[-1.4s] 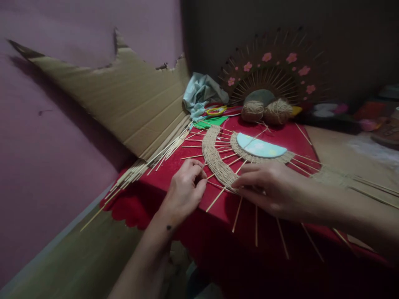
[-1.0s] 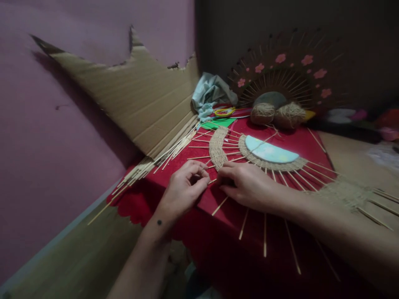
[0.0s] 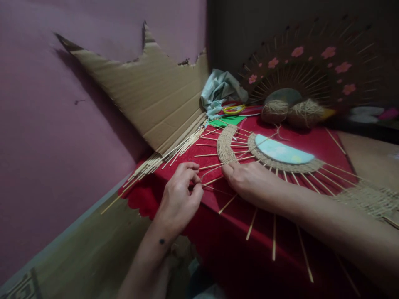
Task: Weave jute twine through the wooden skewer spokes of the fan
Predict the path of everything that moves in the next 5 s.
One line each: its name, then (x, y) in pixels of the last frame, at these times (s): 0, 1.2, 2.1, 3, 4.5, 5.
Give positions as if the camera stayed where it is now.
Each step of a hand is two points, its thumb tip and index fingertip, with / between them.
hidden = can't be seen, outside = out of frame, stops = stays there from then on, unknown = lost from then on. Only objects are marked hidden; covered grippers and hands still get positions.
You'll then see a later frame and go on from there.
woven jute and skewer fan: (279, 173) (278, 169) (286, 167) (267, 170) (285, 158) (289, 159)
strand of jute twine: (203, 176) (216, 155) (216, 156) (222, 127) (247, 127) (241, 167)
left hand: (197, 183)/(200, 188) (216, 159)/(216, 163) (215, 156)/(217, 149) (218, 125)/(224, 124) (246, 122)/(237, 131) (250, 165)/(238, 161)
right hand: (234, 173)/(229, 178) (216, 187)/(216, 159) (239, 206)/(236, 161) (333, 162)/(324, 165) (287, 160)/(276, 156) (286, 166)/(269, 169)

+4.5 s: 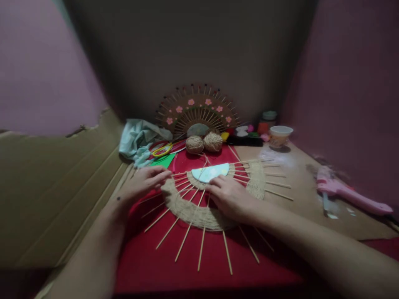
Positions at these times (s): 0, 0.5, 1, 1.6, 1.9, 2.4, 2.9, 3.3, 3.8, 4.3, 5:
woven jute and skewer fan: (211, 191) (212, 194) (213, 195) (212, 196) (213, 196) (214, 195) (214, 196) stops
strand of jute twine: (175, 176) (181, 221) (180, 214) (180, 203) (179, 199) (180, 198) (174, 197) (169, 196) (157, 226) (150, 235) (143, 248)
left hand: (171, 174)/(169, 182) (186, 215)/(177, 214) (179, 201)/(176, 205) (184, 204)/(177, 208) (182, 200)/(178, 203) (179, 200)/(177, 201) (170, 202)/(170, 201) (166, 202)/(165, 202) (155, 223)/(152, 227) (147, 245)/(146, 250) (141, 259)/(135, 269)
right hand: (212, 193)/(206, 190) (210, 204)/(203, 208) (206, 217)/(200, 217) (202, 226)/(195, 210) (201, 229)/(192, 210) (201, 230)/(192, 210) (200, 229)/(192, 211) (201, 228)/(188, 218) (180, 220)/(183, 223) (174, 222)/(177, 223) (176, 220)/(177, 221)

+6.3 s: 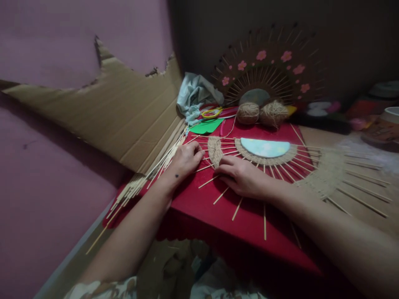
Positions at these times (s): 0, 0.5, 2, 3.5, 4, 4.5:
strand of jute twine: (204, 151) (198, 151) (189, 153) (203, 140) stops
left hand: (202, 152)/(200, 156) (199, 146)/(195, 149) (188, 156)/(189, 157) (204, 140)/(203, 141) (200, 138)/(199, 139) (200, 135)/(199, 138)
right hand: (220, 176)/(214, 176) (220, 177)/(213, 177) (207, 153)/(207, 158) (208, 167)/(205, 167) stops

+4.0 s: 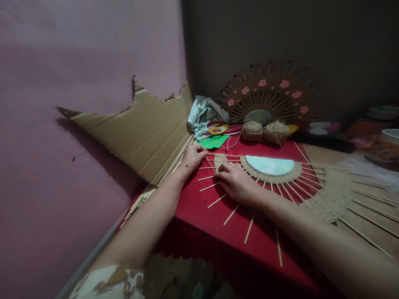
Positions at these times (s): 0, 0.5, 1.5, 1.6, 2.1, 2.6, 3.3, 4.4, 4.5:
woven jute and skewer fan: (270, 186) (270, 186) (267, 180) (264, 182) (262, 182) (262, 181) (264, 182) (269, 182) (269, 183)
strand of jute twine: (208, 155) (208, 155) (229, 142) (229, 142) (229, 142) (229, 142) (229, 142) (211, 148) (204, 148)
left hand: (209, 153)/(207, 154) (209, 151)/(208, 152) (228, 164)/(229, 152) (227, 163)/(228, 153) (227, 164)/(226, 156) (226, 164)/(226, 156) (227, 164)/(227, 156) (214, 148)/(215, 142) (206, 146)/(207, 141)
right hand: (218, 182)/(214, 180) (218, 182)/(213, 179) (248, 182)/(249, 154) (268, 170)/(270, 147) (282, 174)/(287, 157) (311, 156)/(307, 146) (286, 177)/(280, 153) (255, 214)/(248, 183) (256, 215)/(247, 184)

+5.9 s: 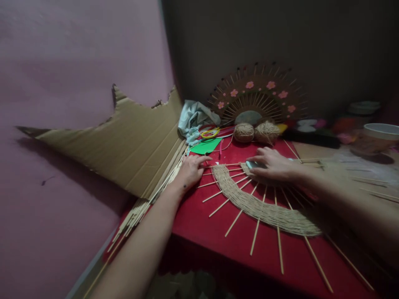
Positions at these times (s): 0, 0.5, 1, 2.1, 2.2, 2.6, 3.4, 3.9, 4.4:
ball of jute twine: (244, 133) (244, 133) (244, 133) (236, 134) (237, 136) (231, 165) (231, 218) (260, 86) (244, 125)
strand of jute twine: (209, 163) (212, 169) (207, 170) (222, 138) (226, 134) (233, 115) (210, 182) (209, 177) (210, 179)
left hand: (203, 166)/(211, 160) (208, 168)/(209, 169) (201, 166)/(202, 169) (204, 169)/(207, 158) (204, 169)/(206, 157) (205, 170)/(208, 161) (203, 169)/(207, 165) (200, 168)/(203, 169) (200, 166)/(203, 163)
right hand: (249, 170)/(247, 164) (218, 177)/(216, 180) (220, 179)/(216, 182) (237, 113)/(234, 112) (243, 105)/(240, 102) (250, 80)/(247, 73) (221, 224)/(206, 215) (243, 90)/(245, 78) (247, 126)/(244, 124)

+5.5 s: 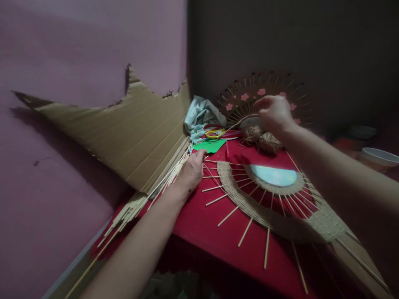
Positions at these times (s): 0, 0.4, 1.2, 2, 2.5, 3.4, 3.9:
woven jute and skewer fan: (273, 197) (274, 198) (273, 197) (274, 199) (272, 204) (272, 205) (281, 200)
strand of jute twine: (232, 127) (214, 162) (202, 168) (201, 169) (210, 167) (207, 169) (212, 163)
left hand: (201, 163)/(208, 154) (207, 165)/(208, 170) (193, 164)/(201, 158) (195, 163)/(202, 152) (205, 165)/(212, 158) (205, 171)/(207, 167) (205, 167)/(205, 154)
right hand: (257, 114)/(250, 109) (222, 169)/(216, 169) (215, 162)/(213, 164) (213, 169)/(212, 171) (217, 175)/(211, 175) (212, 174)/(206, 174) (222, 164)/(219, 166)

